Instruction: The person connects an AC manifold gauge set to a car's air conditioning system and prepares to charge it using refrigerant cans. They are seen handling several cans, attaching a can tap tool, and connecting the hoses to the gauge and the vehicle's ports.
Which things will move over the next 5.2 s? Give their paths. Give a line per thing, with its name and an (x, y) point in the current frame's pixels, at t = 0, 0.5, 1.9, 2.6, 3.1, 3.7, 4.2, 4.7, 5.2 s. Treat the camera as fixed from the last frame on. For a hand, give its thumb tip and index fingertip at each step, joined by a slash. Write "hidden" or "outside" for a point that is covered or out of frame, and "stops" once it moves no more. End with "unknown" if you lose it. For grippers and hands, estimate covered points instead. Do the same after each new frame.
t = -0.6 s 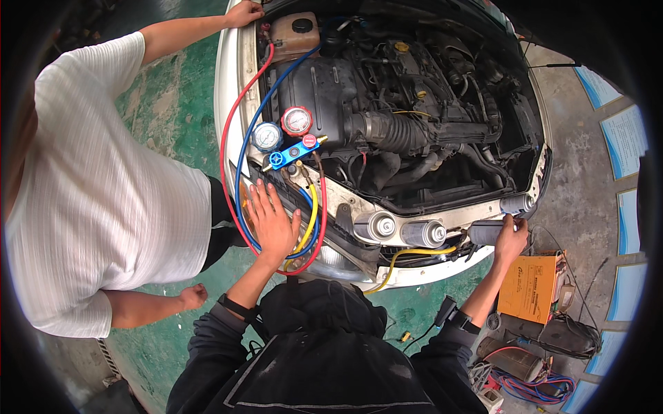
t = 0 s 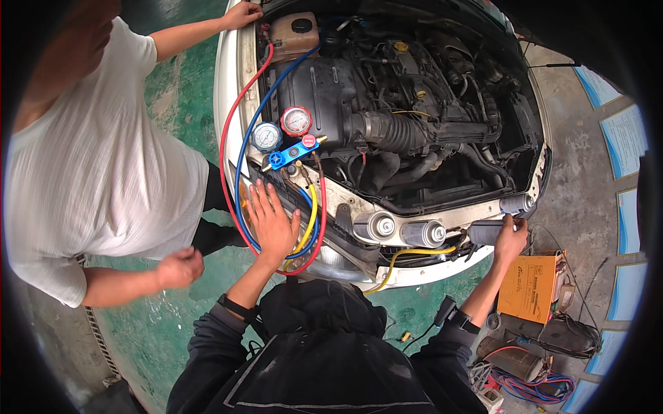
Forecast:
white and blue refrigerant can: (490, 232) (490, 232) (490, 232) (490, 232) (495, 226) (498, 227) (498, 228) (493, 235) (439, 319)
yellow charging hose: (385, 280) (385, 280) (386, 280) (385, 281) (386, 280) (389, 280) (388, 281) (384, 290) (319, 294)
right hand: (509, 216)/(514, 222) (510, 215)/(513, 222) (510, 216)/(514, 222) (509, 215)/(515, 221) (501, 210)/(519, 223) (501, 213)/(520, 223) (503, 215)/(519, 225) (488, 225)/(504, 226) (429, 313)/(447, 312)

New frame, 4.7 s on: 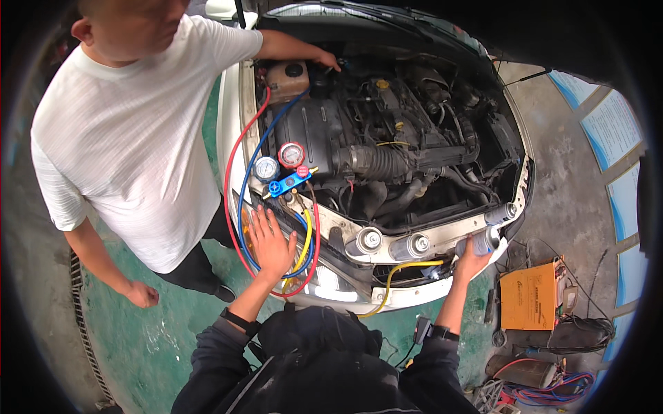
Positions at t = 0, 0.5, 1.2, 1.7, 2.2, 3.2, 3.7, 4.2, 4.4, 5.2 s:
white and blue refrigerant can: (479, 243) (437, 332) (392, 376) (395, 355) (298, 257) (291, 221) (248, 309) (303, 350) (349, 340) (445, 303)
brass can tap tool: hidden hidden hidden hidden (331, 297) (298, 261) (322, 289) (350, 319) (398, 313) (463, 293)
yellow charging hose: (379, 307) (318, 316) (272, 303) (276, 309) (269, 314) (270, 287) (296, 261) (295, 296) (309, 301) (296, 296)
left hand: (292, 234)/(268, 211) (273, 179)/(258, 182) (281, 186)/(273, 173) (276, 185)/(272, 173) (286, 184)/(266, 188) (280, 193)/(259, 187) (247, 305)/(249, 294) (282, 374)/(278, 342) (331, 366)/(325, 330) (435, 316)/(440, 296)
right hand: (472, 234)/(488, 234) (427, 327)/(445, 325) (381, 372)/(399, 376) (383, 356)/(399, 348) (291, 271)/(304, 236) (278, 220)/(287, 204) (255, 318)/(253, 287) (367, 340)/(368, 318) (389, 331)/(388, 310) (459, 285)/(453, 292)

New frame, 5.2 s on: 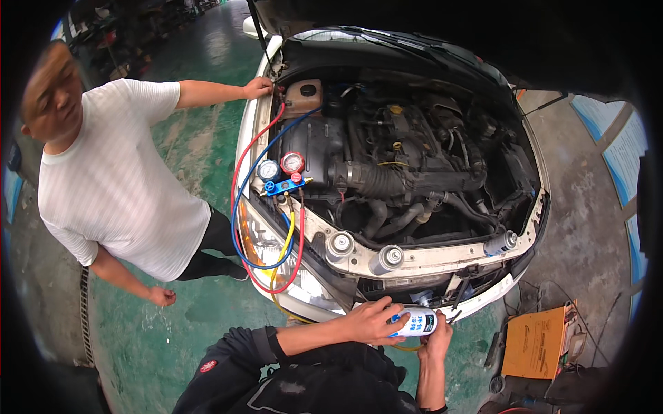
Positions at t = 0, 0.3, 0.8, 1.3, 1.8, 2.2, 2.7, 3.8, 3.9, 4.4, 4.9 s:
white and blue refrigerant can: (412, 323) (404, 318) (405, 322) (399, 323) (406, 330) (408, 340) (412, 339) (376, 363) (368, 363) (354, 365) (356, 367)
brass can tap tool: (443, 321) (448, 318) (428, 327) (432, 325) (427, 335) (425, 345) (428, 345) (377, 371) (371, 370) (362, 370) (365, 369)
yellow charging hose: (273, 290) (272, 290) (272, 281) (280, 272) (273, 284) (269, 282) (284, 269) (317, 332) (310, 330) (303, 325) (305, 326)
left hand: (401, 336)/(407, 315) (394, 300)/(398, 317) (383, 325)/(400, 326) (394, 308)/(388, 315) (399, 336)/(391, 315) (392, 352)/(411, 333) (411, 338)/(397, 335) (363, 373)/(375, 361) (359, 371)/(369, 359) (353, 367)/(346, 361) (356, 365)/(347, 361)
right hand: (440, 311)/(432, 317) (444, 308)/(439, 320) (425, 317)/(418, 315) (429, 312)/(416, 322) (422, 325)/(414, 327) (422, 333)/(415, 332) (429, 328)/(422, 334) (377, 364)/(372, 366) (372, 363)/(367, 364) (365, 364)/(358, 365) (369, 363)/(360, 366)

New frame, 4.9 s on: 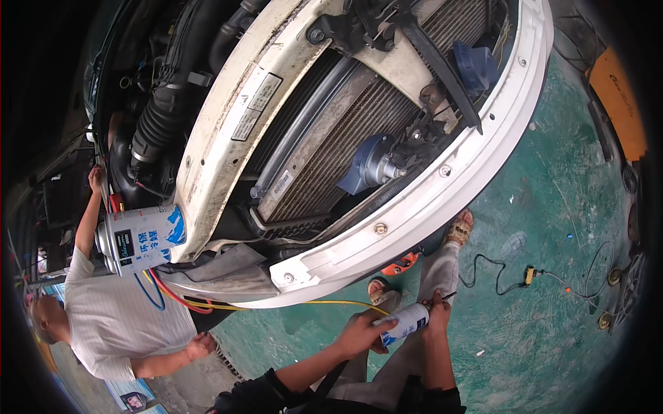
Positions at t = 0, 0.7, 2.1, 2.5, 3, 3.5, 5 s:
white and blue refrigerant can: (401, 324) (406, 324) (415, 334) (413, 341) (377, 336) (158, 106) (154, 96)
brass can tap tool: (438, 301) (440, 299) (439, 308) (449, 313) (504, 303) (575, 319) hidden
yellow charging hose: (311, 302) (311, 302) (298, 305) (317, 308) (252, 336) (217, 384) outside
left hand: (393, 327)/(388, 319) (400, 332)/(392, 319) (403, 353)/(416, 324) (397, 360)/(412, 317) (395, 353)/(359, 276) (232, 117)/(173, 109) outside
right hand: (440, 289)/(429, 301) (438, 290)/(431, 300) (440, 297)/(435, 306) (458, 296)/(445, 315) (517, 279)/(504, 290) (600, 293)/(571, 286) unknown

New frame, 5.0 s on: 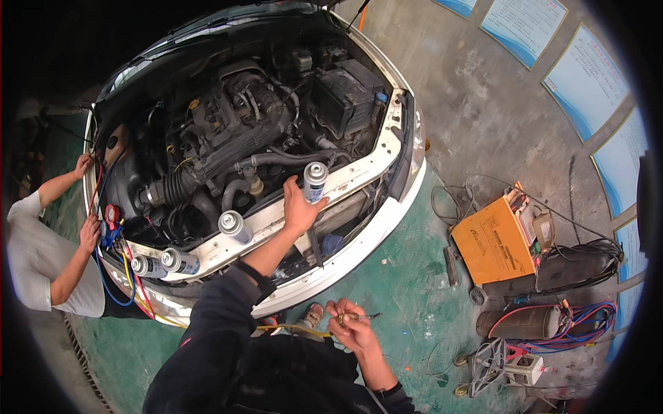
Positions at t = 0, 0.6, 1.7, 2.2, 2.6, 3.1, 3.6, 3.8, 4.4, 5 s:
white and blue refrigerant can: (314, 182) (307, 233) (207, 392) (194, 385) (190, 377) (199, 381) (205, 381) (197, 374) (175, 348) (161, 346)
brass can tap tool: (347, 318) (348, 319) (199, 353) (197, 333) (210, 347) (215, 352) (221, 340) (214, 339) (185, 326) (184, 331)
yellow charging hose: (267, 327) (275, 332) (145, 354) (146, 359) (149, 358) (150, 357) (156, 353) (149, 351) (131, 351) (128, 359)
left hand: (324, 200)/(296, 177) (317, 245)/(302, 222) (223, 402)/(211, 377) (214, 395)/(195, 367) (213, 389)/(194, 355) (221, 389)/(206, 359) (215, 383)/(208, 354) (201, 369)/(197, 346) (136, 337)/(165, 330) (136, 338)/(150, 325)
right hand: (345, 317)/(341, 316) (343, 319)/(341, 315) (197, 340)/(195, 349) (204, 331)/(195, 342) (206, 342)/(217, 357) (208, 355)/(222, 357) (213, 345)/(235, 350) (208, 341)/(228, 348) (178, 330)/(199, 336) (176, 336)/(198, 341)

